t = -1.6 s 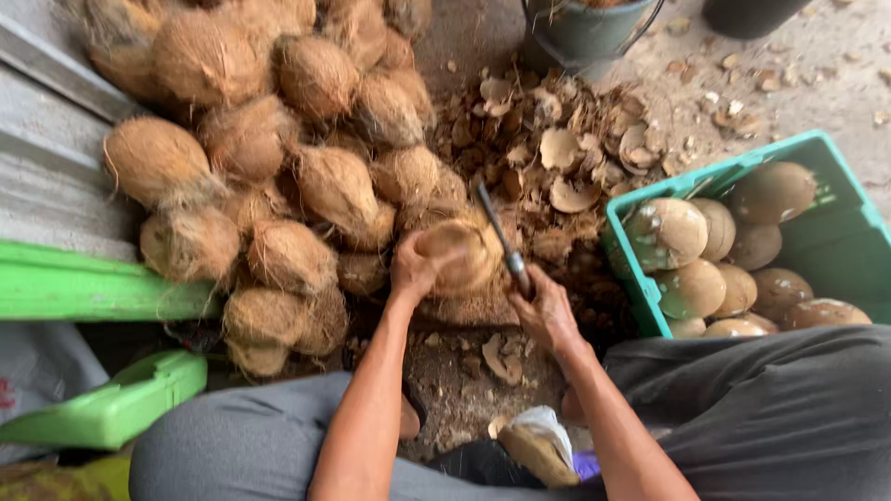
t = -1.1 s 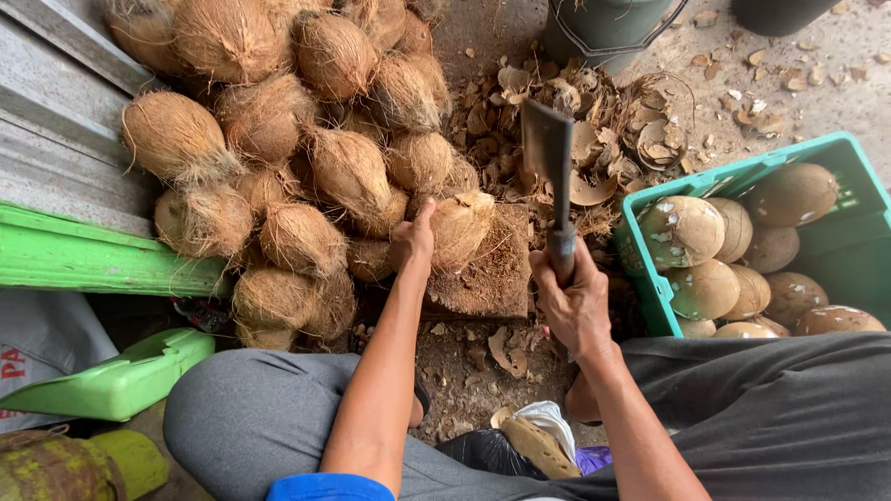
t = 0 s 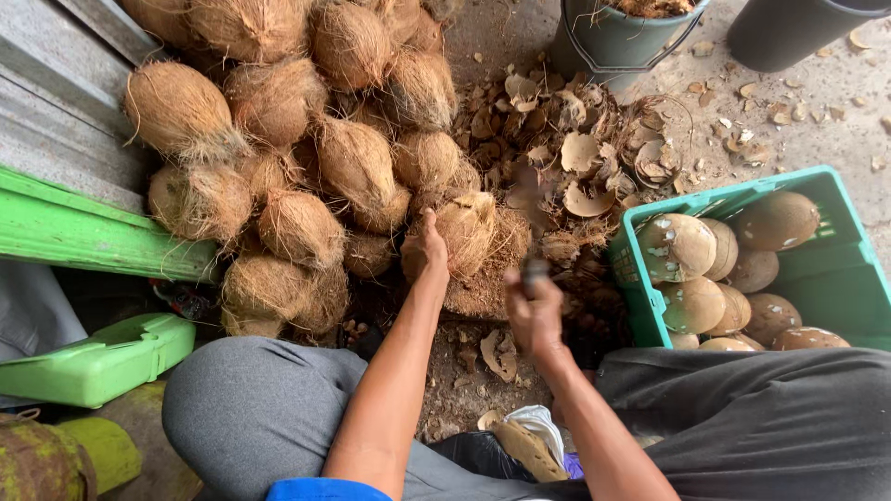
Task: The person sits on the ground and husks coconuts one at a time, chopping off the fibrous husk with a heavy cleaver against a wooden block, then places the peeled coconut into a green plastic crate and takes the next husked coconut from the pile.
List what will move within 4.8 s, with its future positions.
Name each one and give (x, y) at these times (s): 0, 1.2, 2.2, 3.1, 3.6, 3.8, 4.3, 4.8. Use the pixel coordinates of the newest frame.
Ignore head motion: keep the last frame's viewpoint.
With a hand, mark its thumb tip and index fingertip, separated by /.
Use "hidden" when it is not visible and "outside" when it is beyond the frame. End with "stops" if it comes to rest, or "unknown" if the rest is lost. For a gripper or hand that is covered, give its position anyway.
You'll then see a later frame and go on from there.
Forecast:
brown fibrous coconut: (454, 235) (454, 240) (458, 245) (434, 251) (440, 269) (432, 272) (432, 262) (446, 254)
heavy cleaver: (532, 237) (505, 266) (615, 173) (517, 243) (539, 255) stops
tuft of coconut husk: hidden hidden hidden (496, 247) (496, 247) (493, 272) (477, 288) (479, 292)
left hand: (424, 211)/(422, 239) (422, 206)/(422, 240) (434, 215)/(436, 231) (404, 218)/(403, 245) (423, 241)/(416, 246) (419, 247)/(401, 248) (418, 224)/(402, 216) (459, 234)/(423, 209)
right hand: (506, 276)/(506, 294) (504, 295)/(497, 305) (566, 247)/(561, 256) (508, 286)/(512, 298) (534, 271)/(548, 276) (500, 255)/(508, 243) (461, 302)/(465, 267) (459, 308)/(480, 278)

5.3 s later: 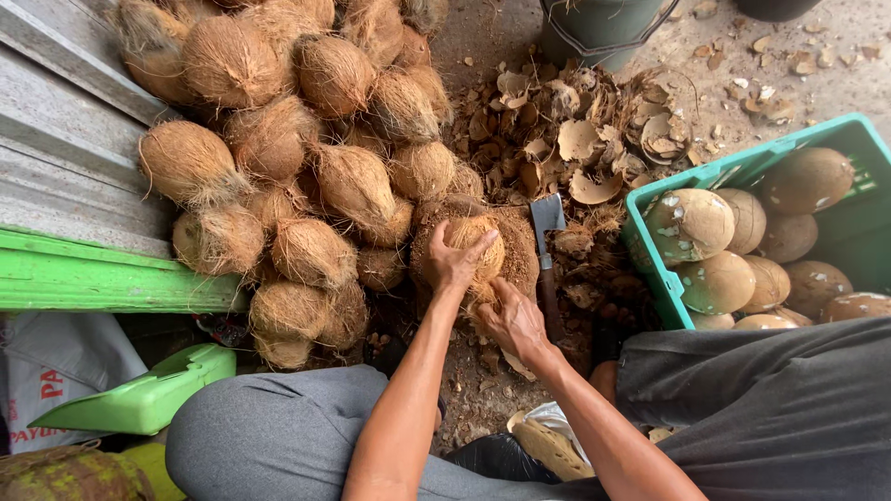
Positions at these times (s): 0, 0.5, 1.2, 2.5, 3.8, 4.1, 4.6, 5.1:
brown fibrous coconut: (471, 249) (459, 259) (462, 263) (468, 271) (463, 268) (462, 269) (464, 256) (464, 260)
heavy cleaver: (546, 253) (546, 253) (546, 253) (546, 253) (541, 251) (543, 250) (575, 213) (537, 253)
tuft of coconut husk: (483, 301) (478, 305) (493, 331) (612, 203) hidden hidden hidden hidden
left hand: (493, 234)/(448, 222) (455, 223)/(441, 224) (468, 231)/(433, 234) (479, 246)/(450, 238) (460, 238)/(440, 251) (461, 239)/(441, 248) (456, 227)/(440, 237) (454, 230)/(438, 241)
right hand: (481, 306)/(491, 281) (473, 313)/(486, 289) (479, 328)/(496, 310) (649, 250)/(628, 215) (536, 302)/(557, 285) (535, 306)/(554, 289) (562, 266)/(571, 257) (534, 295)/(538, 297)

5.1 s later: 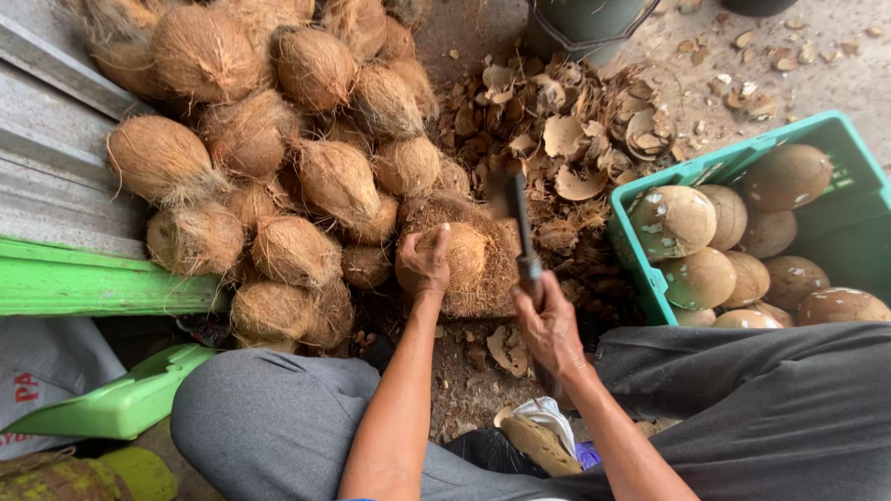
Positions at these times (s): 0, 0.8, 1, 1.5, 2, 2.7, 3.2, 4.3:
brown fibrous coconut: (451, 257) (443, 260) (438, 257) (445, 264) (442, 272) (449, 277) (455, 277) (454, 256)
heavy cleaver: (523, 250) (502, 276) (502, 273) (502, 277) (526, 235) (502, 211) hidden (513, 272)
left hand: (441, 227)/(424, 238) (436, 229)/(423, 240) (431, 228)/(419, 240) (432, 233)/(427, 247) (417, 247)/(420, 251) (428, 251)/(426, 253) (436, 250)/(432, 253) (435, 228)/(434, 245)
right hand: (521, 293)/(525, 294) (502, 309)/(506, 314) (514, 303)/(519, 303) (505, 305)/(509, 307) (518, 271)/(526, 280) (511, 240)/(522, 242) outside (502, 296)/(511, 305)

